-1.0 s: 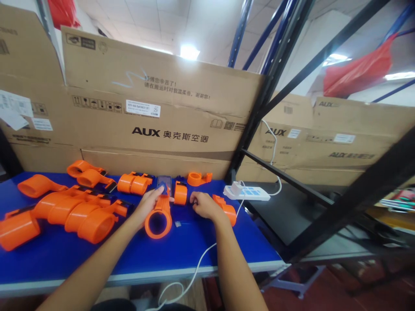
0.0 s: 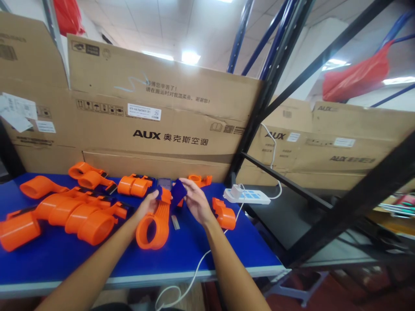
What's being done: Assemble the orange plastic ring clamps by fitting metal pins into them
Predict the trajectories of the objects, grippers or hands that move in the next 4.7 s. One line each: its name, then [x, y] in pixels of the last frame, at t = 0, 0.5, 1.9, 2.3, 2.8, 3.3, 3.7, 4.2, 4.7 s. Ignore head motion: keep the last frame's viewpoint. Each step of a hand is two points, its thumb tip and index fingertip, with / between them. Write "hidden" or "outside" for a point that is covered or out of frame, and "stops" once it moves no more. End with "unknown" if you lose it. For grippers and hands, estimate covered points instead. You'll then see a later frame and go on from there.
orange plastic ring clamp: [155, 225] [156, 216] [150, 193] [149, 192] [166, 218] [163, 200] [201, 181] [203, 183] [199, 186]
dark blue plastic plate: [178, 192] [172, 187] [169, 202] [168, 201] [167, 197] [156, 184] hidden hidden hidden
left hand: [160, 191]/[170, 192] [154, 185]/[162, 184] [164, 195]/[157, 182] [162, 194]/[155, 182] [160, 195]/[161, 184] [147, 181]/[150, 182] [149, 184]/[155, 182] [151, 185]/[154, 185] [153, 186]/[155, 185]
right hand: [186, 191]/[182, 179] [176, 194]/[176, 179] [164, 210]/[167, 187] [164, 210]/[168, 187] [175, 196]/[173, 203] [166, 208]/[167, 186] [202, 181]/[198, 183] [203, 184]/[206, 185] [200, 188]/[198, 188]

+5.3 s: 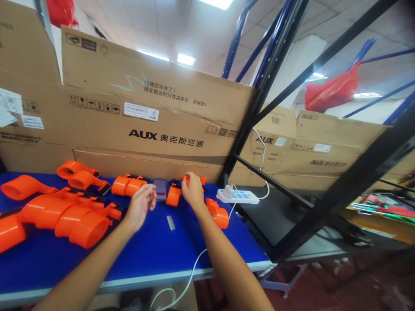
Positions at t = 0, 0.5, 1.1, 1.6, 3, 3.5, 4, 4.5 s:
orange plastic ring clamp: [193, 181] [186, 182] [175, 164] [139, 192] [144, 197] [146, 200] [149, 206] [155, 208]
small flat metal strip: [171, 222] [171, 222] [171, 222] [171, 222] [158, 220] [168, 194] [167, 180] [169, 183]
left hand: [151, 187]/[153, 186] [150, 186]/[155, 186] [150, 185]/[156, 185] [137, 179]/[146, 179] [145, 182]/[151, 186] [146, 183]/[152, 191] [152, 185]/[159, 196] [153, 187]/[161, 199]
right hand: [185, 179]/[184, 175] [187, 184]/[188, 182] [185, 165]/[186, 167] [157, 201]/[155, 203] [158, 220]/[160, 220] [172, 198]/[172, 198] [173, 178]/[171, 178] [176, 182]/[173, 181]

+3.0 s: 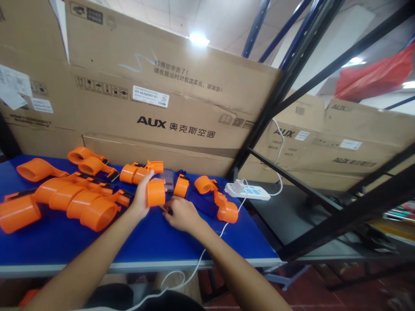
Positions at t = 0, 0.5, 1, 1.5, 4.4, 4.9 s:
orange plastic ring clamp: [155, 187] [156, 192] [159, 199] [158, 201] [150, 196] [148, 195]
small flat metal strip: [165, 210] [176, 185] [176, 171] [178, 174] [153, 165] [150, 162]
left hand: [153, 171]/[159, 176] [154, 172]/[160, 181] [160, 175]/[167, 187] [161, 177]/[169, 189] [148, 169]/[158, 183] [146, 168]/[155, 180]
right hand: [165, 210]/[168, 209] [181, 189]/[180, 189] [183, 169]/[180, 169] [185, 173]/[182, 171] [150, 215]/[148, 209] [148, 212]/[148, 206]

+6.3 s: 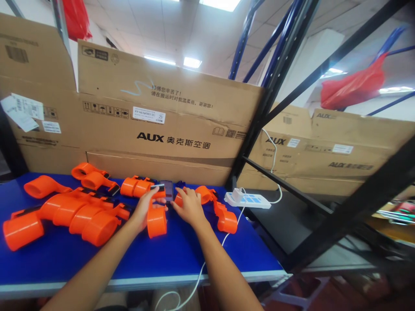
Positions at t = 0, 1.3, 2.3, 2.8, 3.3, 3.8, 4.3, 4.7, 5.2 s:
orange plastic ring clamp: [180, 199] [190, 196] stops
left hand: [159, 187]/[162, 193] [160, 187]/[163, 195] [161, 188]/[161, 192] [161, 187]/[161, 190] [161, 187]/[161, 192] [160, 187]/[160, 191] [156, 185]/[164, 189] [161, 189]/[166, 196] [167, 195]/[165, 192]
right hand: [173, 202]/[176, 188] [184, 184]/[181, 184] [183, 188]/[184, 187] [185, 190]/[184, 186] [187, 188]/[186, 185] [187, 188]/[186, 185] [173, 181]/[173, 175] [170, 192]/[173, 179] [175, 189]/[174, 178]

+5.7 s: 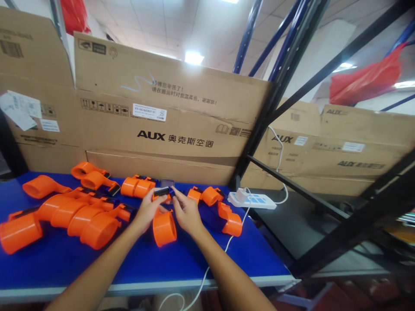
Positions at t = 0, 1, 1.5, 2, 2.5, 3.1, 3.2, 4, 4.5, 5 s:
orange plastic ring clamp: [164, 223] [163, 225] [164, 232] [161, 229] [157, 221] [156, 216] [156, 215] [163, 222] [159, 211] [162, 208]
small flat metal strip: [161, 190] hidden hidden hidden hidden [161, 221] stops
dark blue plastic plate: hidden hidden hidden hidden hidden [208, 217] [208, 216] [177, 189] [163, 188] [164, 190]
left hand: [168, 195]/[165, 191] [172, 204]/[169, 189] [174, 202]/[174, 190] [171, 196]/[172, 190] [160, 186]/[166, 187] [152, 182]/[161, 183] [151, 182]/[160, 183] [162, 189]/[167, 185] [151, 182]/[153, 179] [153, 183]/[152, 179]
right hand: [174, 198]/[172, 184] [177, 198]/[172, 192] [175, 194]/[172, 189] [179, 190]/[174, 191] [173, 203]/[170, 206] [213, 207]/[211, 203] [213, 209]/[211, 204] [181, 194]/[183, 194] [168, 195]/[167, 188] [168, 196]/[167, 189]

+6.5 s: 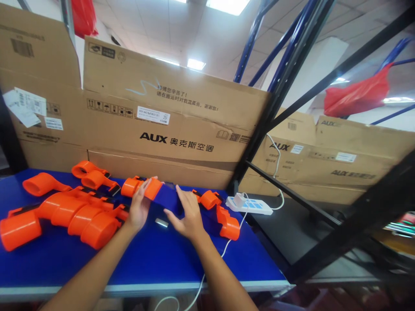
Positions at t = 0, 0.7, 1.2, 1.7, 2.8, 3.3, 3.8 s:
orange plastic ring clamp: [153, 188] [142, 223] [140, 224] [143, 218] [127, 220] stops
orange plastic ring clamp: [229, 225] [229, 225] [229, 225] [225, 218] [164, 218] hidden hidden
left hand: [144, 186]/[153, 179] [152, 201]/[154, 198] [147, 205]/[146, 201] [158, 196]/[159, 191] [164, 202]/[163, 201] unknown
right hand: [168, 209]/[177, 185] [166, 209]/[165, 225] [201, 211]/[203, 207] [227, 211]/[229, 211] [182, 196]/[181, 191] [181, 193]/[180, 185] [181, 205]/[180, 202]

